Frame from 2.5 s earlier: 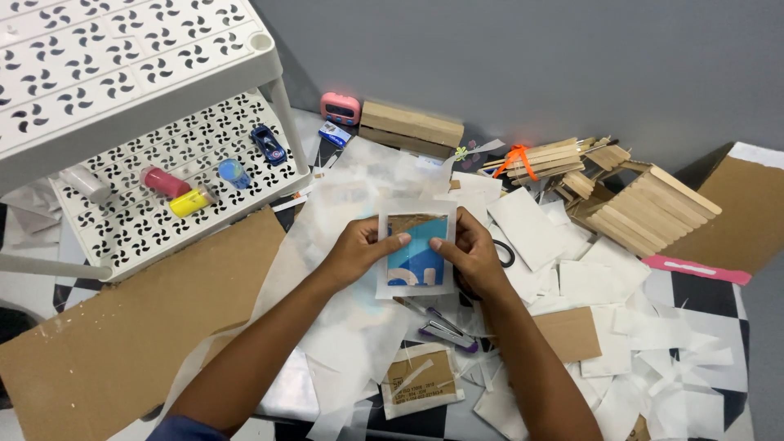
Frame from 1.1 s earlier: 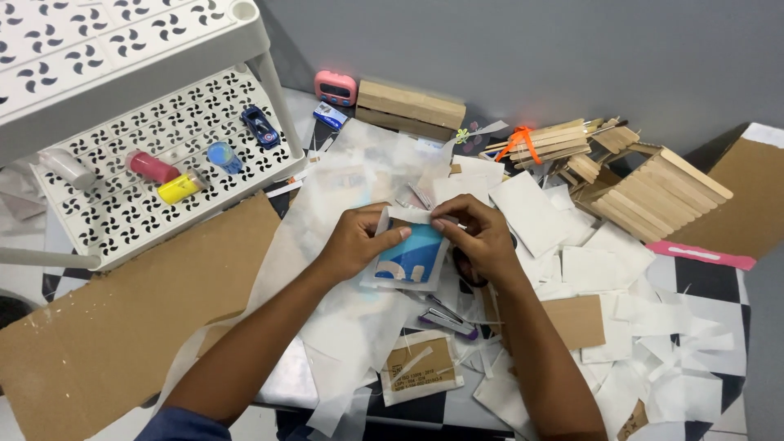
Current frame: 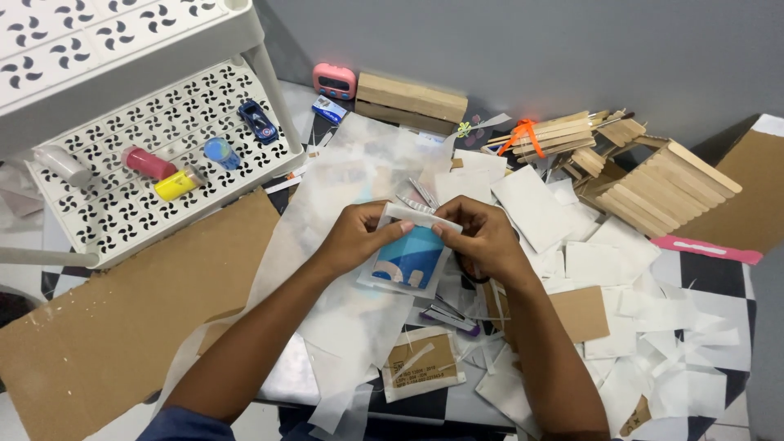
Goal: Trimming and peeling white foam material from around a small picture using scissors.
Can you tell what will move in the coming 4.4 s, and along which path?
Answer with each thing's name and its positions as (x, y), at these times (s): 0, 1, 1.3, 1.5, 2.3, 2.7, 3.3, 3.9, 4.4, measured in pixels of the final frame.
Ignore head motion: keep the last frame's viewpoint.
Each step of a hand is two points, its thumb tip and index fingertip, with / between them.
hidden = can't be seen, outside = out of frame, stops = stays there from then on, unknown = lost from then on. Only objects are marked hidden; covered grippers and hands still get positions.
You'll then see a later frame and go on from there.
blue printed cardboard with white foam backing: (410, 252) (413, 242) (411, 212) (427, 216) (426, 231) (418, 217) (397, 220) (363, 178) (357, 168)
black-handled scissors: (431, 209) (431, 209) (431, 209) (431, 209) (431, 209) (474, 256) (470, 256) (495, 233) (447, 241)
left hand: (412, 223)/(415, 230) (416, 238)/(413, 233) (409, 217)/(399, 214) (399, 214)/(394, 231) (414, 234)/(407, 223) (405, 225)/(397, 213) (393, 225)/(383, 212) (356, 184)/(346, 161) (352, 180)/(336, 151)
right hand: (437, 228)/(435, 220) (435, 215)/(436, 217) (432, 220)/(440, 210) (446, 222)/(454, 209) (445, 235)/(450, 217) (488, 276)/(489, 252) (468, 286)/(477, 245) (467, 280)/(481, 234) (423, 289)/(435, 234)

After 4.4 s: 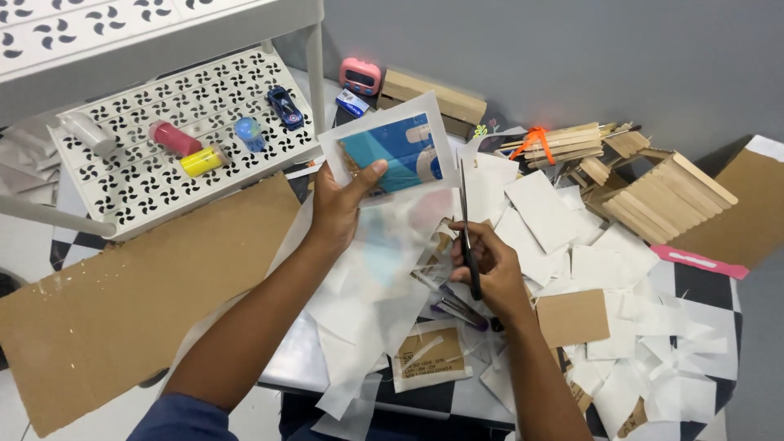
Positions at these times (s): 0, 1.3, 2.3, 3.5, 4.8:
blue printed cardboard with white foam backing: (390, 152) (394, 153) (394, 153) (406, 167) (408, 170)
left hand: (386, 163)/(368, 135) (388, 163)/(375, 140) (389, 162)/(374, 137) (399, 175)/(386, 154) (404, 178)/(393, 163)

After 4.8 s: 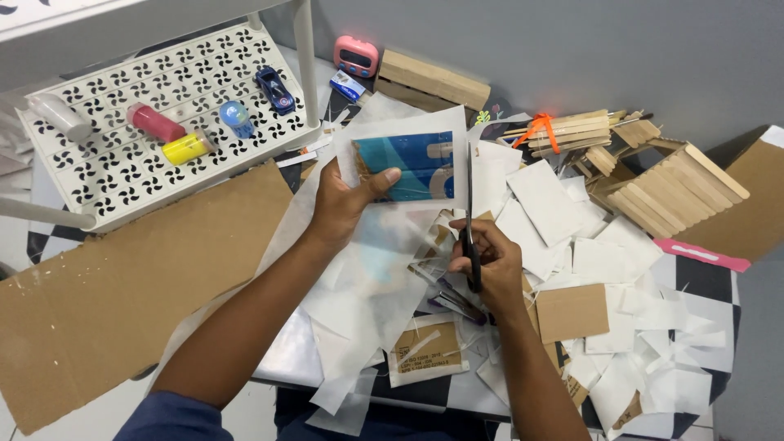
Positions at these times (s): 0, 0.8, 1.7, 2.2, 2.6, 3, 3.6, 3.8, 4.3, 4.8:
blue printed cardboard with white foam backing: (403, 163) (410, 170) (456, 214) (426, 185) (420, 183) (425, 191) (433, 204) (433, 202) (432, 220) (431, 226)
black-handled scissors: (470, 218) (488, 207) (546, 210) (510, 204) (502, 218) (487, 235) (488, 251) stops
left hand: (398, 171)/(387, 154) (400, 173)/(390, 156) (433, 217)/(431, 201) (417, 187)/(410, 172) (411, 181)/(405, 163) (415, 193)/(413, 171) (421, 207)/(423, 182) (423, 208)/(426, 182) (420, 221)/(429, 196) (422, 220)/(430, 201)
right hand: (444, 264)/(455, 225) (457, 249)/(472, 211) (490, 227)/(514, 209) (477, 230)/(520, 198) (497, 242)/(521, 228) (493, 252)/(497, 215) (457, 207)/(463, 188) (452, 206)/(458, 187) (460, 193)/(461, 182) (453, 194)/(452, 190)

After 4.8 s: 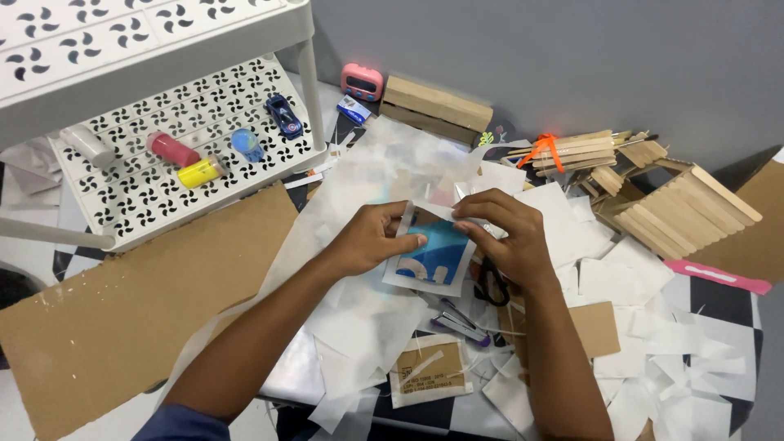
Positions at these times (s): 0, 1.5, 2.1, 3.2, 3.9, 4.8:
blue printed cardboard with white foam backing: (432, 249) (430, 245) (427, 250) (443, 203) (422, 186) (429, 178)
small purple stapler: (461, 323) (461, 323) (461, 323) (461, 323) (461, 323) (456, 251)
left hand: (424, 243)/(433, 224) (419, 238)/(424, 228) (419, 225)/(420, 220) (380, 177)/(410, 201) (414, 213)/(418, 215) (426, 211)/(417, 224)
right hand: (454, 219)/(453, 215) (459, 219)/(457, 209) (451, 228)/(451, 221) (459, 217)/(458, 223) (446, 218)/(440, 219) (453, 271)/(451, 242)

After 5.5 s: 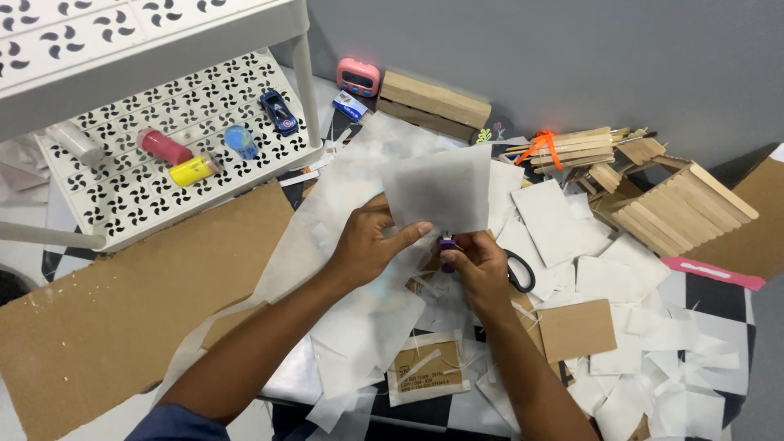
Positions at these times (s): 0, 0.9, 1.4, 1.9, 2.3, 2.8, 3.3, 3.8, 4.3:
blue printed cardboard with white foam backing: (439, 191) (437, 192) (438, 193) (431, 201) (419, 184) (446, 225) (462, 227) (463, 218) (455, 222)
small purple stapler: (447, 249) (443, 250) (444, 249) (440, 249) (452, 240) (506, 243) (522, 236) (517, 237) (510, 239)
left hand: (430, 225)/(423, 228) (432, 226)/(426, 227) (434, 224)/(428, 223) (438, 239)/(429, 231) (413, 213)/(410, 207) (410, 207)/(409, 203) (423, 227)/(423, 224) (420, 215)/(421, 211) (423, 229)/(414, 219)
right hand: (443, 253)/(449, 238) (438, 254)/(444, 237) (438, 251)/(441, 237) (439, 244)/(443, 242) (447, 244)/(444, 224) (472, 237)/(482, 227) (499, 223)/(509, 219) (481, 226)/(509, 217) (470, 225)/(500, 221)

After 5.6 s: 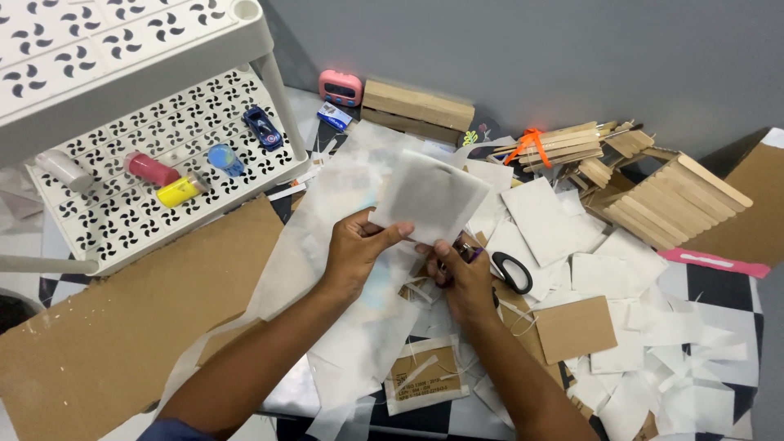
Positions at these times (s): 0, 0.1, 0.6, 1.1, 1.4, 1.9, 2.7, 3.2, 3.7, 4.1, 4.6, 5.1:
blue printed cardboard with white foam backing: (431, 200) (435, 202) (441, 206) (440, 205) (422, 212) (424, 217) (414, 196) (428, 211) (426, 210) (427, 211) (428, 214) (431, 217)
small purple stapler: (466, 252) (465, 254) (472, 252) (471, 252) (465, 254) (465, 249) (424, 257) (431, 257) stops
left hand: (409, 227)/(402, 227) (409, 232)/(401, 232) (415, 235)/(403, 203) (420, 234)/(412, 215) (414, 243)/(410, 222) (415, 242)/(411, 215) (410, 227)/(396, 217) (421, 236)/(410, 222) (418, 234)/(410, 221) (421, 236)/(411, 220) (422, 235)/(412, 221) (427, 253)/(417, 230)
right hand: (435, 239)/(434, 238) (434, 238)/(431, 238) (427, 236)/(439, 239) (431, 238)/(439, 238) (412, 244)/(425, 238) (415, 241)/(428, 232) (423, 255)/(418, 239) (425, 259)/(430, 239) stops

